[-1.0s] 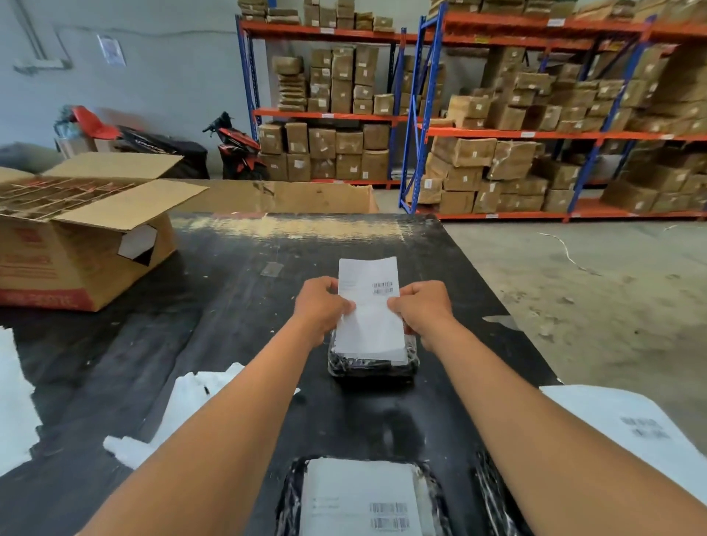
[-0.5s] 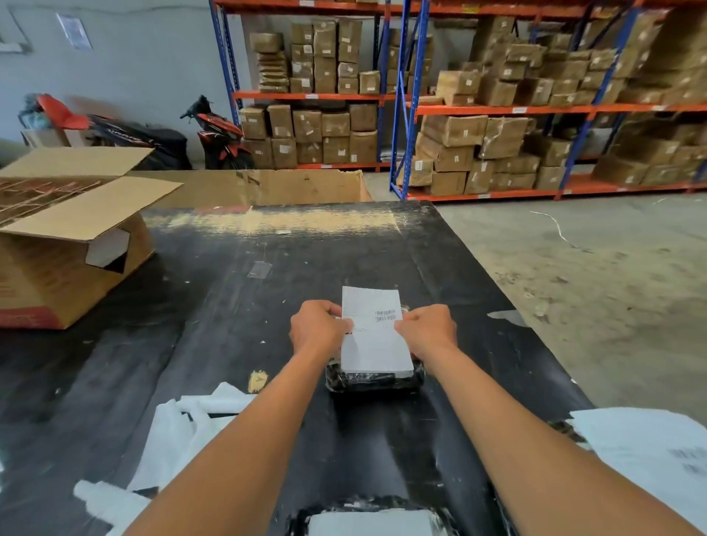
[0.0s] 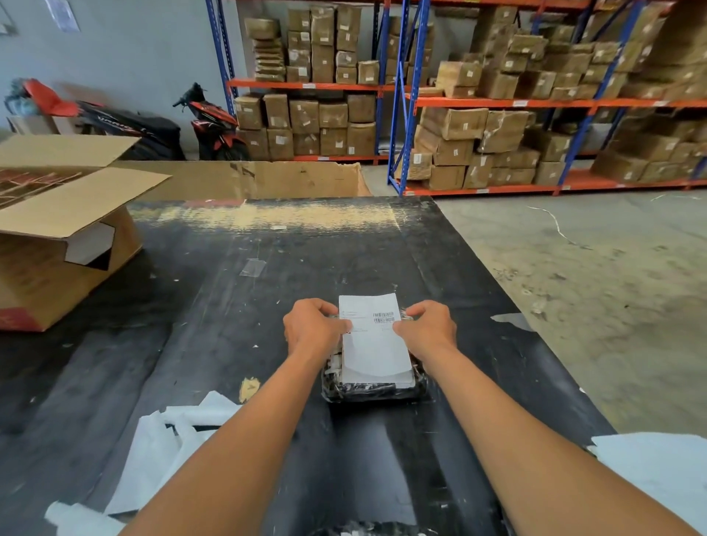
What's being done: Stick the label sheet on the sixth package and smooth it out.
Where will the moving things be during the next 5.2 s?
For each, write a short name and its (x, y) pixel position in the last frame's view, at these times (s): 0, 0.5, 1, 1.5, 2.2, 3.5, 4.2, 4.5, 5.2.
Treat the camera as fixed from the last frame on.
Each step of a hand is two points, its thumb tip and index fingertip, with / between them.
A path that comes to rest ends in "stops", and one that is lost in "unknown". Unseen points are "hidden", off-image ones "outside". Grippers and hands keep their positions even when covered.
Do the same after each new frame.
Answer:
white barcode shipping label: (372, 334) (373, 337) (373, 338) (373, 338) (374, 340) (373, 341) (371, 337) (370, 341) (368, 351)
left hand: (353, 323)/(339, 313) (352, 328)/(337, 318) (352, 331)/(336, 321) (352, 333)/(340, 326) (339, 331)/(350, 303) (342, 331)/(343, 328) (346, 353)/(330, 315) (348, 358)/(342, 339) (346, 372)/(338, 368)
right hand: (402, 325)/(407, 315) (402, 330)/(405, 315) (403, 331)/(405, 322) (400, 332)/(406, 324) (407, 327)/(390, 293) (400, 334)/(392, 330) (395, 347)/(395, 337) (387, 351)/(395, 337) (412, 365)/(406, 361)

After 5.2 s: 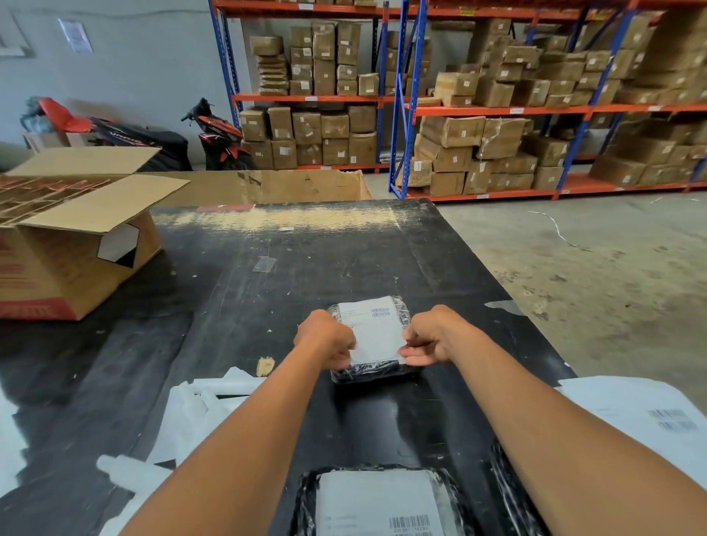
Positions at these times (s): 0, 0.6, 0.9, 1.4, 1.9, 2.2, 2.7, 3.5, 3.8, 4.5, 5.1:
white barcode shipping label: (372, 329) (372, 329) (371, 329) (377, 333) (375, 332) (374, 334) (374, 335) (375, 333) (369, 314) (364, 351) outside
black plastic-wrapped package: (372, 338) (372, 338) (371, 338) (378, 340) (374, 341) (374, 342) (374, 343) (375, 341) (369, 322) (364, 377) outside
left hand: (353, 347)/(346, 345) (343, 344)/(357, 325) (342, 336)/(347, 326) (337, 338)/(348, 338) (358, 357)/(354, 337) (346, 363)/(349, 330) (343, 360)/(348, 333) (343, 328)/(332, 341) (335, 309)/(326, 329) (288, 349)/(295, 369) outside
right hand: (412, 341)/(406, 337) (410, 335)/(388, 317) (405, 339)/(392, 317) (415, 356)/(396, 333) (378, 356)/(399, 324) (407, 371)/(397, 328) (424, 358)/(397, 326) (406, 324)/(416, 337) (401, 305)/(411, 314) (420, 339)/(433, 343) outside/(522, 508)

